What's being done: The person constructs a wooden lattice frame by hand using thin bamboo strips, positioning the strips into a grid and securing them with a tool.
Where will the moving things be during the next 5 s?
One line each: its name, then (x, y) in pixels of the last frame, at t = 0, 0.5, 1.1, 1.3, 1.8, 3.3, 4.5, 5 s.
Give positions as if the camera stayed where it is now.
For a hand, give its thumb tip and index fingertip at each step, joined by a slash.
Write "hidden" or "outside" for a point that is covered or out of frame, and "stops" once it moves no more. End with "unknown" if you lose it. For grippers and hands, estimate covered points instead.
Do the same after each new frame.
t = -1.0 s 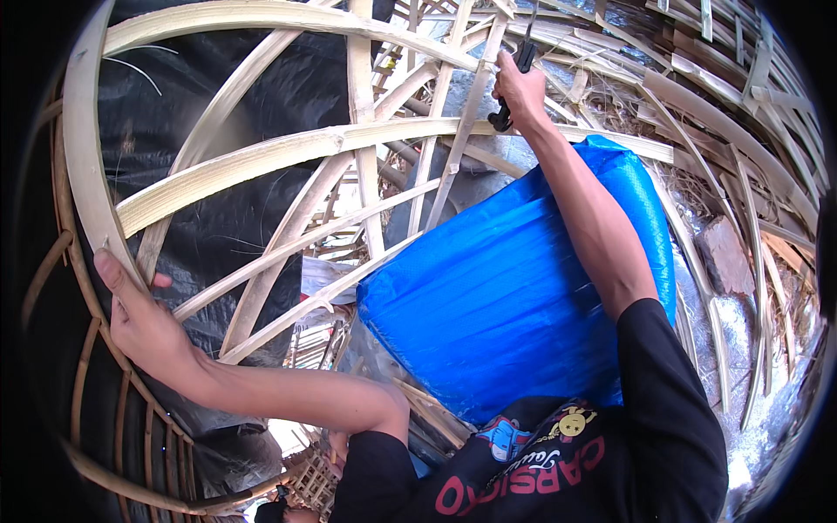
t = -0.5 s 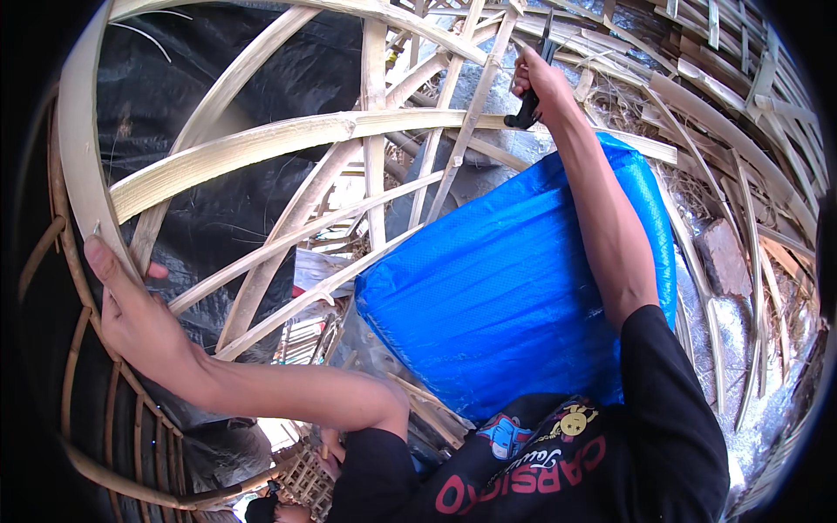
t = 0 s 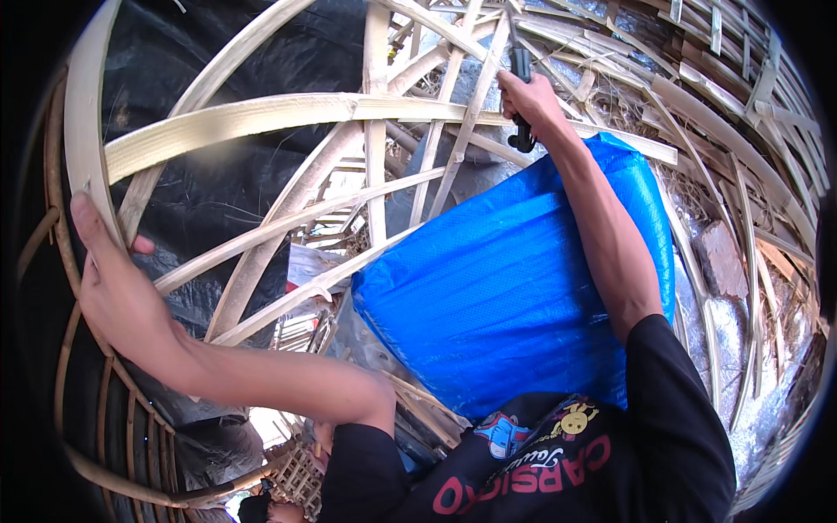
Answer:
black folding knife: (521, 76) (524, 85) (494, 77) (470, 82) (444, 86) (383, 98) (390, 97) (379, 102)
left hand: (88, 184)/(138, 238) (84, 183)/(136, 232) (86, 182)/(142, 238) (90, 188)/(142, 237) (89, 198)/(142, 244) (86, 203)/(145, 258) (83, 208)/(143, 257) (90, 213)/(149, 263)
right hand: (495, 79)/(504, 93) (499, 73)/(507, 88) (474, 58)/(476, 80) (473, 60)/(463, 83) (458, 61)/(429, 89) (396, 74)/(373, 120) (404, 69)/(386, 125) (393, 86)/(368, 135)

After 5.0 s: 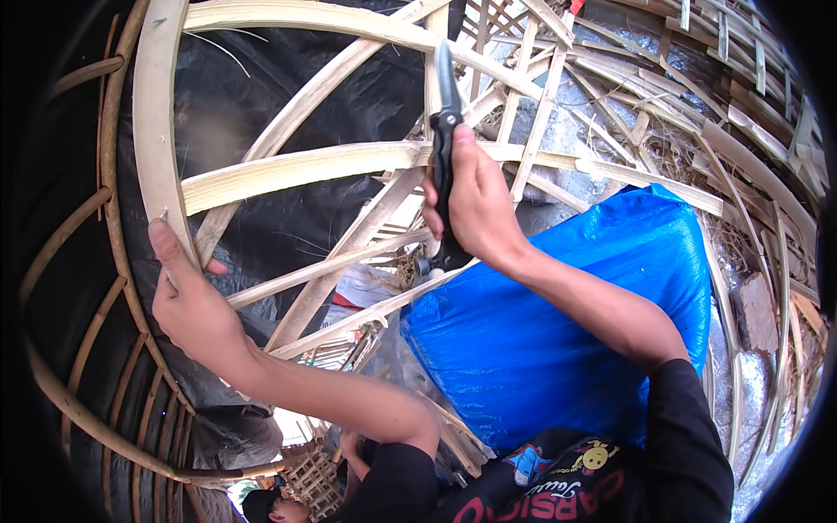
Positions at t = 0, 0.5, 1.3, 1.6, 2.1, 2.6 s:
black folding knife: (446, 144) (474, 116) (479, 27) (494, 31) (499, 13) (455, 21)
bamboo lattice frame: (430, 154) (435, 154) (409, 158) stops
left hand: (157, 217)/(210, 266) (159, 219)/(213, 261) (164, 196)/(200, 230) (168, 185)/(202, 227) (169, 185)/(210, 233) (175, 189)/(211, 231)
right hand: (459, 130)/(434, 174) (479, 105)/(473, 134) (490, 46)/(492, 13) (501, 48)/(509, 21) (511, 31)/(520, 5) (465, 36)/(474, 5)

